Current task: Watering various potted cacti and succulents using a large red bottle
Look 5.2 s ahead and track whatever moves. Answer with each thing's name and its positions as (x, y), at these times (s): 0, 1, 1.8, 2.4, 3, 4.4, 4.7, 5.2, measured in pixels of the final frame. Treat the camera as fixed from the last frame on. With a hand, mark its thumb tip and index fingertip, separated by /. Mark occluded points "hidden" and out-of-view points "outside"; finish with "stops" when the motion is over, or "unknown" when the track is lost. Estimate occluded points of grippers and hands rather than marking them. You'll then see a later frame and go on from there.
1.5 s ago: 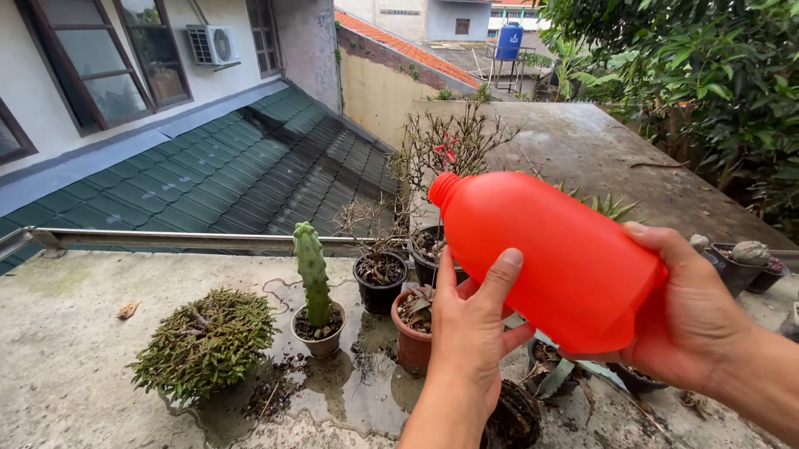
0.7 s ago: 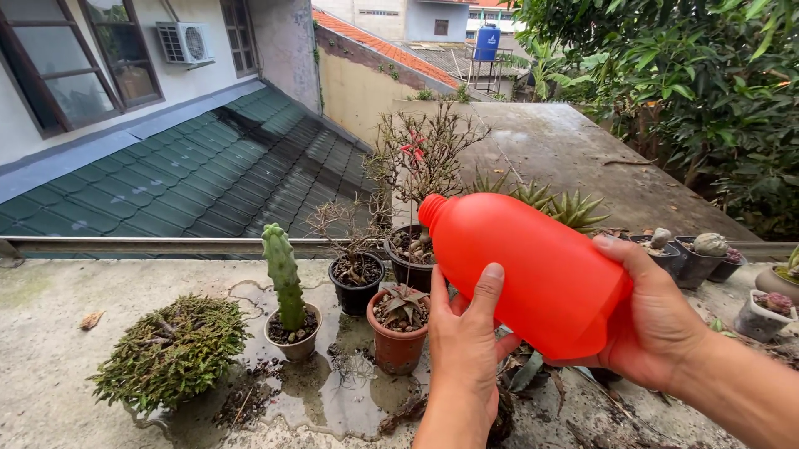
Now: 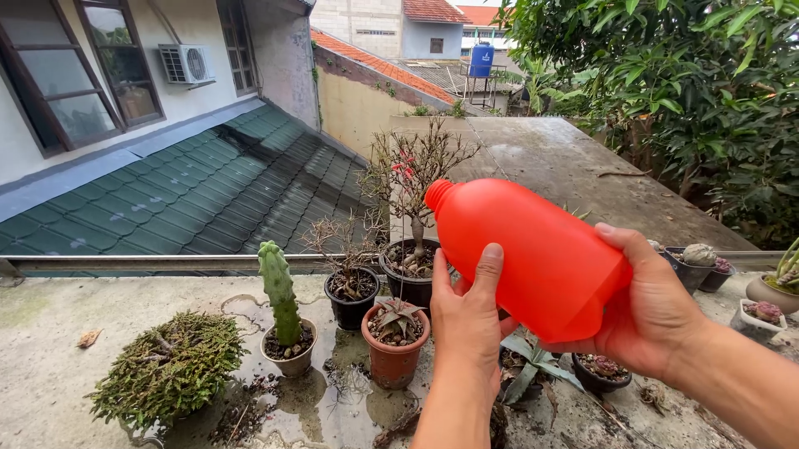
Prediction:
large red plastic bottle: (532, 256) (537, 271) (535, 271) (528, 269) (526, 271) (517, 264) stops
left hand: (493, 248)/(447, 238) (509, 266)/(458, 267) (512, 268)/(465, 272) (506, 268)/(459, 275) (509, 271)/(458, 282) (499, 266)/(453, 275) stops
right hand: (597, 229)/(563, 246) (604, 232)/(580, 246) (603, 227)/(571, 244) (595, 226)/(571, 242) (595, 224)/(570, 242) (583, 218)/(563, 238) stops

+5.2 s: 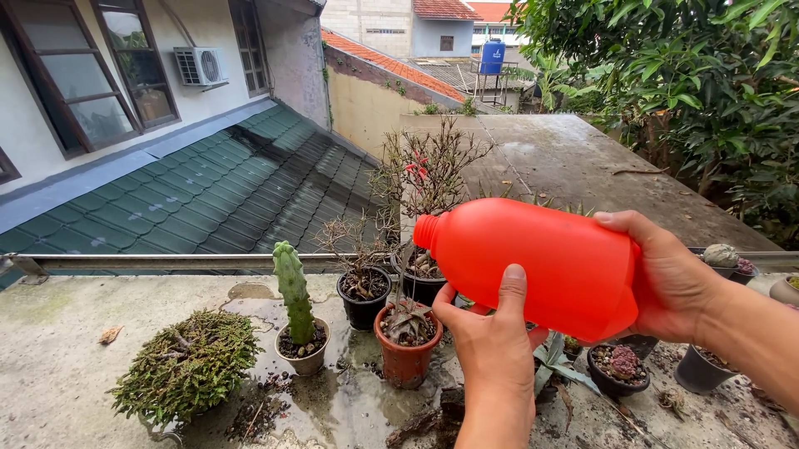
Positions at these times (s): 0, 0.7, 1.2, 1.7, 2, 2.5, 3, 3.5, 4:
large red plastic bottle: (531, 264) (546, 276) (575, 289) (586, 300) (580, 301) (582, 300) (588, 301) (590, 298) (598, 295)
left hand: (511, 268)/(465, 277) (531, 278)/(477, 291) (562, 292)/(504, 304) (570, 305)/(508, 317) (565, 307)/(505, 316) (568, 306)/(507, 315) (572, 308)/(514, 318) (573, 301)/(514, 314) (580, 297)/(521, 308)
right hand: (596, 216)/(576, 237) (611, 224)/(585, 246) (646, 235)/(600, 251) (659, 243)/(617, 270) (651, 245)/(615, 264) (655, 241)/(607, 266) (663, 244)/(615, 269) (662, 241)/(621, 265) (670, 239)/(620, 260)

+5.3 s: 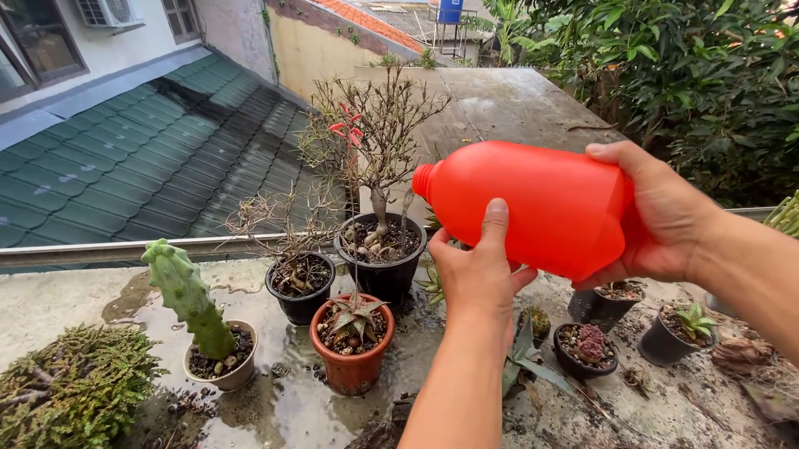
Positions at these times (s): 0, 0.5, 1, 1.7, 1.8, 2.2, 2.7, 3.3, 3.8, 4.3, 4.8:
large red plastic bottle: (524, 205) (491, 197) (503, 195) (523, 180) (527, 179) (545, 173) (542, 169) (544, 162) (545, 158) (543, 160) (546, 173)
left hand: (495, 201)/(459, 221) (460, 194)/(437, 216) (470, 192)/(446, 214) (489, 176)/(461, 201) (493, 174)/(464, 199) (510, 167)/(479, 194) (506, 164)/(476, 191) (506, 159)/(480, 187) (508, 155)/(482, 186) (506, 158)/(482, 187) (514, 162)/(473, 184)
right hand: (590, 150)/(567, 182) (544, 141)/(529, 165) (557, 134)/(545, 162) (582, 113)/(569, 148) (588, 111)/(573, 146) (612, 101)/(592, 142) (605, 97)/(588, 138) (605, 86)/(595, 128) (608, 81)/(597, 120) (606, 84)/(592, 128) (621, 119)/(596, 147)

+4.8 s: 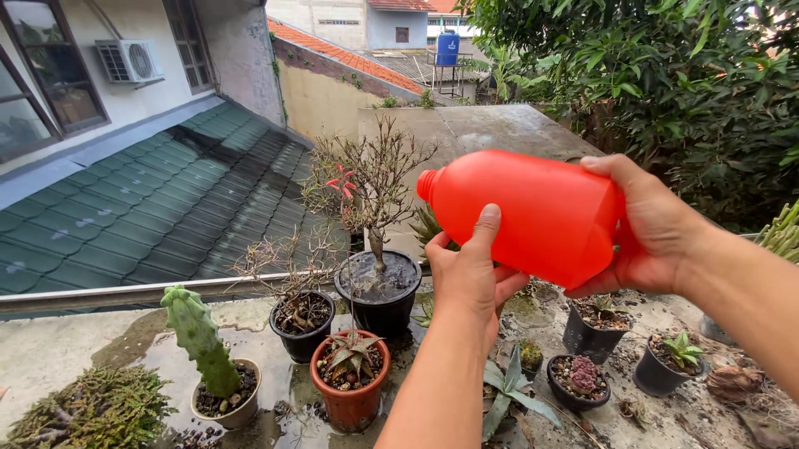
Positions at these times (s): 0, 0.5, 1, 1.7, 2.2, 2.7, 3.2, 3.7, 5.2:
large red plastic bottle: (522, 215) (536, 218) (607, 199) (610, 218) (580, 252) (502, 258) (451, 189) (444, 118) (660, 287)
left hand: (489, 206)/(458, 224) (505, 213)/(459, 215) (174, 211)/(193, 209) outside outside outside outside outside (194, 306)/(222, 299)
right hand: (585, 166)/(567, 189) (617, 197)/(571, 193) (703, 201)/(639, 189) (646, 275)/(610, 270) (639, 297)/(582, 271) (614, 278)/(552, 252) (538, 178)/(503, 167) (518, 83)/(495, 74) (775, 283)/(717, 250)

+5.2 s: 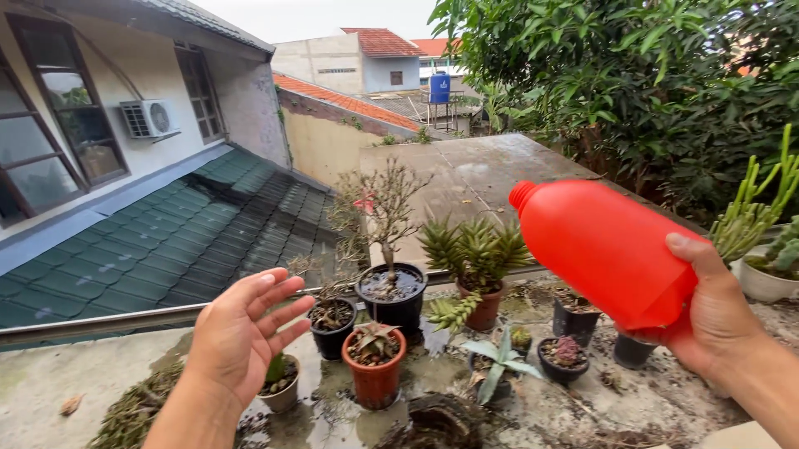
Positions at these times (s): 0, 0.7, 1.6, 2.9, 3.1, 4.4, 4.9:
large red plastic bottle: (605, 253) (733, 272) outside (763, 362) (759, 357) (765, 364) (755, 356)
left hand: (270, 277)/(286, 276) (544, 248)/(545, 247) (741, 316)/(710, 322) (728, 366)/(684, 361) (722, 359)/(678, 356) (721, 357)/(694, 367) (707, 350)/(692, 363)
right hand: (672, 238)/(645, 224) outside/(770, 243) outside outside outside outside outside

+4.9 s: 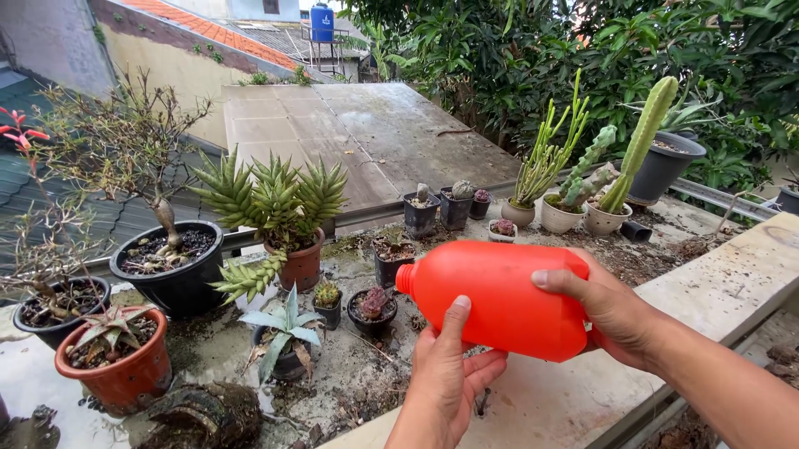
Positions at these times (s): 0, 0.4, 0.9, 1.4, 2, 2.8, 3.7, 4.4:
right hand: (539, 273)/(537, 260) (538, 275)/(535, 261) (539, 276)/(534, 261) (534, 279)/(533, 265) (536, 275)/(537, 268) (532, 271)/(533, 262) (536, 265)/(537, 264) (530, 259)/(531, 257)

